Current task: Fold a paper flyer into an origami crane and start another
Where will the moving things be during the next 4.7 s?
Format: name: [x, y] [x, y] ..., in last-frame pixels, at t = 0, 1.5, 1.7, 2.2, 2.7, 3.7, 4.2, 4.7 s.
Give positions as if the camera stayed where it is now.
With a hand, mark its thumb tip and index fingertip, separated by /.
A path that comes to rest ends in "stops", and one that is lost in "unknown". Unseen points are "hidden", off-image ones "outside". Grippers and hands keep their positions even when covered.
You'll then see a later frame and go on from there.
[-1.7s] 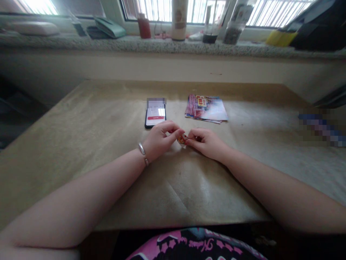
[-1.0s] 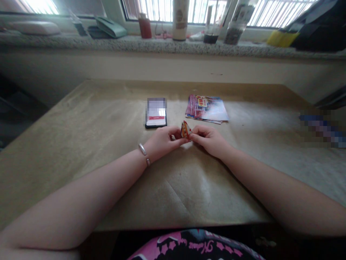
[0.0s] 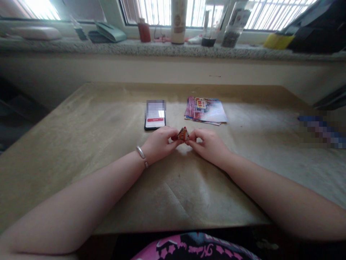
paper origami crane: [183, 135] [184, 143] [184, 145] [184, 145] [185, 144] [186, 145] [185, 146] [183, 143]
left hand: [183, 141]/[179, 143] [183, 141]/[182, 143] [183, 144]/[183, 145] [182, 144]/[183, 145] [183, 143]/[181, 146] [185, 146]/[183, 147] stops
right hand: [187, 142]/[191, 144] [191, 138]/[189, 136] [190, 140]/[188, 141] [190, 141]/[190, 139] [189, 140]/[189, 139] [191, 144]/[191, 141] [195, 145]/[193, 144] [195, 144]/[192, 144]

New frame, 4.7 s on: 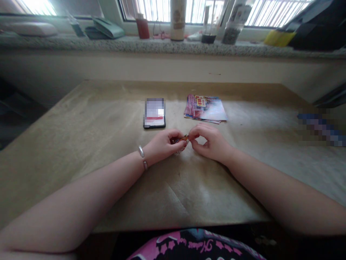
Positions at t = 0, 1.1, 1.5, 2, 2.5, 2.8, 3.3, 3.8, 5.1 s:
paper origami crane: [183, 142] [182, 139] [181, 137] [181, 135] [180, 135] [179, 134] stops
left hand: [188, 144]/[184, 147] [189, 143]/[185, 145] [188, 141]/[184, 144] [188, 139]/[183, 142] [186, 139]/[184, 139] [186, 138]/[184, 138] stops
right hand: [194, 142]/[192, 143] [193, 142]/[191, 143] [191, 141]/[189, 143] [190, 139]/[189, 141] [188, 139]/[188, 140] [187, 139]/[188, 140] [184, 139]/[186, 141] [188, 138]/[189, 137] [184, 137]/[187, 139]

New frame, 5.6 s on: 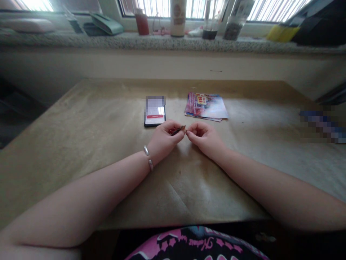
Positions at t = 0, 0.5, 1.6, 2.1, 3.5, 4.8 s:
left hand: [186, 132]/[183, 133] [189, 128]/[184, 134] [185, 133]/[184, 134] [185, 134]/[184, 132] [188, 133]/[183, 130] [180, 126]/[175, 128]
right hand: [184, 134]/[189, 135] [182, 135]/[185, 133] [185, 134]/[192, 135] [187, 130]/[188, 130] [187, 129]/[191, 131] [185, 123]/[188, 125]

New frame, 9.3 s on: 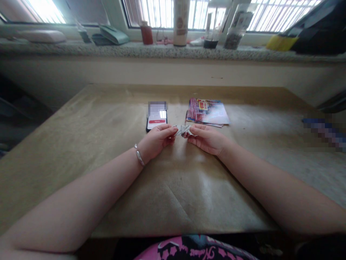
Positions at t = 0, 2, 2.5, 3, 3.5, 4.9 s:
paper origami crane: [184, 131] [185, 125] [184, 125] [184, 125] [191, 120] [175, 106]
left hand: [181, 130]/[175, 134] [174, 120]/[172, 130] [174, 119]/[171, 130] [186, 132]/[183, 137] [186, 139]/[185, 144] [181, 146]/[183, 140]
right hand: [189, 129]/[187, 130] [194, 116]/[197, 128] [202, 110]/[206, 126] [188, 124]/[196, 126] [197, 119]/[202, 123] [184, 106]/[183, 102]

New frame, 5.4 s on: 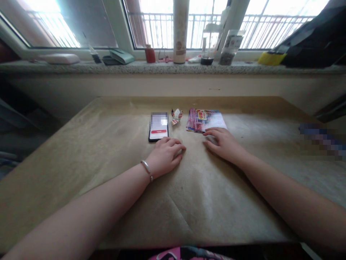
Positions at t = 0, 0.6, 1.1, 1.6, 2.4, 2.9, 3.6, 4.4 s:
colorful printed flyer: [208, 121] [207, 125] [200, 131] [196, 144] [191, 147] [191, 146] [196, 157] [202, 168]
left hand: [182, 156]/[185, 150] [182, 156]/[186, 150] [182, 156]/[183, 149] [185, 158]/[186, 145] [186, 162]/[187, 145] [187, 160]/[187, 147] [181, 155]/[187, 150] [183, 166]/[195, 167]
right hand: [206, 141]/[203, 136] [208, 137]/[203, 133] [204, 146]/[198, 143] [205, 152]/[197, 153] [205, 171]/[194, 149] [206, 160]/[197, 155] [212, 156]/[210, 158] [204, 153]/[199, 151]

